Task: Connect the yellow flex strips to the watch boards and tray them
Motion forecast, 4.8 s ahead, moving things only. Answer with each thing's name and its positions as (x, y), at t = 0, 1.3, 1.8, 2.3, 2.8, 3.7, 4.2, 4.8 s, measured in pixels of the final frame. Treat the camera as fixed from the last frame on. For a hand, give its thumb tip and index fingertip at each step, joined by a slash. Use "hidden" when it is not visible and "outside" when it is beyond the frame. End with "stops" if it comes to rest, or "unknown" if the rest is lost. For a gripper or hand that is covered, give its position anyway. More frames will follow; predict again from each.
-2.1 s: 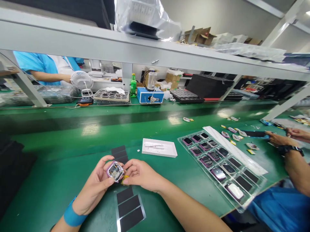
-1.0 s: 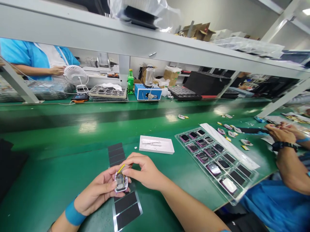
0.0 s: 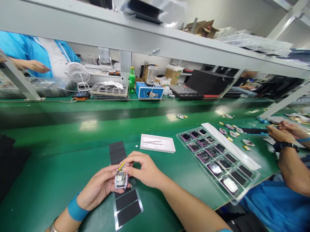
purple watch case with yellow flex strip: (121, 179) (118, 173) (110, 165) (110, 165) (111, 160) (114, 159) (114, 161) (117, 167)
left hand: (119, 170)/(128, 164) (122, 165)/(125, 163) (113, 160)/(115, 155) (112, 158)/(115, 155) (113, 156)/(115, 150) (117, 155)/(118, 149) (116, 155)/(119, 150) (122, 160)/(124, 155)
right hand: (124, 169)/(119, 166) (125, 161)/(122, 157) (125, 167)/(123, 156) (127, 164)/(122, 161) (126, 162)/(122, 160) (125, 158)/(125, 159) (126, 160)/(125, 161) (121, 167)/(123, 162)

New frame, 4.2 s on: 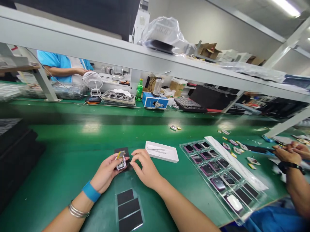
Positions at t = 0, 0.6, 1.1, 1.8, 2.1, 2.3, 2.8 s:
purple watch case with yellow flex strip: (121, 163) (124, 169) (123, 170) (125, 167) (124, 168) (124, 165) (126, 163)
left hand: (124, 158)/(126, 153) (129, 163)/(130, 158) (129, 163)/(130, 159) (129, 169)/(131, 160) (128, 164)/(129, 158) (123, 162)/(127, 156) (130, 165)/(131, 155)
right hand: (132, 163)/(131, 164) (127, 170)/(130, 165) (127, 170)/(127, 169) (129, 160)/(128, 161) (128, 163)/(125, 164) (126, 166)/(123, 167) (126, 168)/(127, 153)

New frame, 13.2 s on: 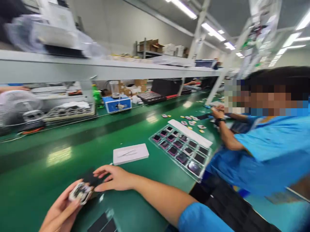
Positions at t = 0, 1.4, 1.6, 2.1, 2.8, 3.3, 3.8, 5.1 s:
watch case with yellow flex strip: (80, 193) (95, 200) (95, 201) (95, 199) (90, 199) (84, 199) (78, 194) (85, 200)
clear sheet of black adhesive pads: (97, 209) (97, 209) (97, 209) (97, 209) (97, 209) (97, 209) (94, 219) (89, 226)
left hand: (77, 198)/(78, 183) (99, 197)/(103, 183) (97, 195)/(103, 183) (92, 191)/(100, 183) (92, 191)/(97, 184) (87, 190)/(89, 184) (77, 187)/(79, 180) (88, 190)/(92, 181)
right hand: (91, 195)/(91, 174) (96, 188)/(90, 188) (95, 189)/(89, 189) (96, 188)/(90, 189) (88, 185)/(83, 187) (93, 180)/(89, 178) (95, 190)/(92, 191) (89, 198)/(92, 190)

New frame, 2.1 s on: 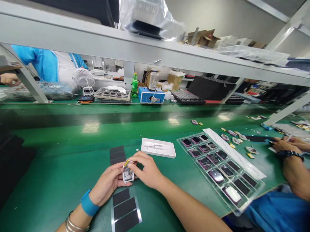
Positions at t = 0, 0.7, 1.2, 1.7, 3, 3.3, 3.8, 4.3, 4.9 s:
watch case with yellow flex strip: (128, 174) (125, 172) (118, 169) (114, 162) (119, 170) (119, 170) (118, 172) (122, 173) (120, 164)
left hand: (127, 166)/(133, 162) (128, 166)/(131, 162) (122, 163)/(123, 159) (114, 157)/(116, 152) (123, 163)/(125, 157) (124, 164)/(126, 158) (124, 164)/(125, 159) (126, 169)/(128, 161) (122, 164)/(124, 154)
right hand: (130, 165)/(126, 163) (125, 160)/(121, 159) (127, 157)/(124, 153) (124, 165)/(122, 165) (123, 170)/(126, 165) (123, 170)/(127, 165) (122, 169)/(122, 157) (123, 163)/(122, 164) (122, 168)/(119, 163)

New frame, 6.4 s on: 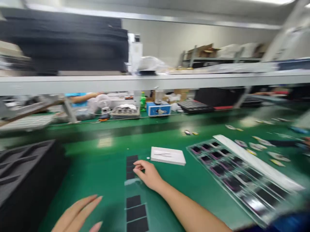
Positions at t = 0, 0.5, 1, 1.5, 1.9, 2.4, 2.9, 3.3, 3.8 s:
purple watch case with yellow flex strip: (188, 132) (188, 132) (182, 129) (149, 146) (133, 168) (134, 169) (132, 167) (135, 173) (137, 175)
right hand: (135, 169)/(133, 165) (166, 139)/(163, 135) (182, 131)/(183, 130) (149, 150)/(151, 139) (135, 175)/(135, 163) (136, 174)/(136, 173) (145, 163)/(144, 165) (150, 157)/(150, 158) (137, 173)/(138, 173)

